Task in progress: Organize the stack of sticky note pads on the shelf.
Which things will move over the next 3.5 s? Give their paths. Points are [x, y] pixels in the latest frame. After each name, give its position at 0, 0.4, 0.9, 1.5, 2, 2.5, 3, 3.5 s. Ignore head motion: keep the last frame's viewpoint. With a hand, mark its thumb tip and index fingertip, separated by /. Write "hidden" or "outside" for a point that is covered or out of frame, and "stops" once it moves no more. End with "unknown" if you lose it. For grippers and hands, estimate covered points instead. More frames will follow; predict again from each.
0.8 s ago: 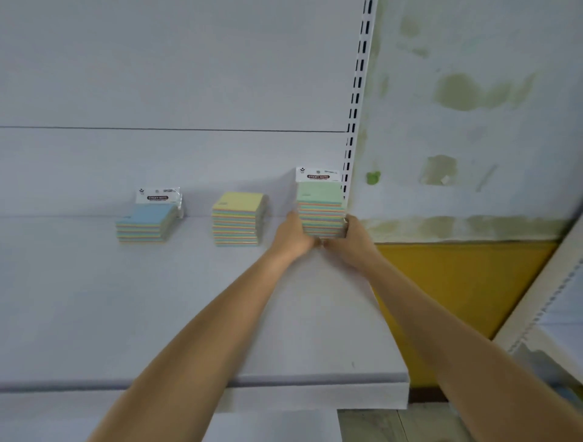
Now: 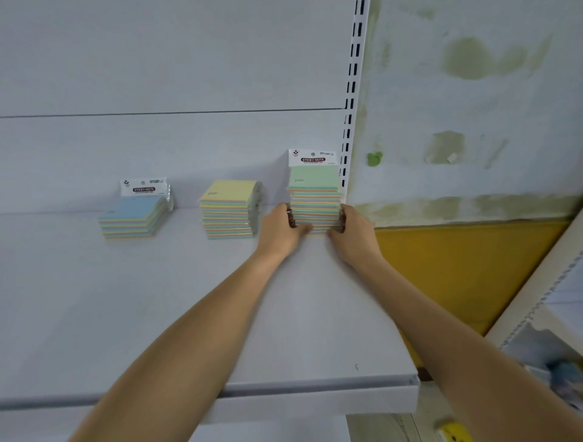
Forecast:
left hand: [309, 226]/[298, 216] [310, 225]/[300, 215] [310, 204]/[307, 206] [299, 190]/[304, 176] [304, 196]/[308, 182] [309, 231]/[302, 216] [300, 228]/[302, 217] [269, 166]/[251, 129]
right hand: [337, 228]/[334, 212] [334, 217]/[335, 221] [335, 208]/[331, 197] [336, 183]/[337, 168] [333, 192]/[343, 175] [334, 229]/[336, 213] [342, 227]/[335, 213] [340, 187]/[348, 150]

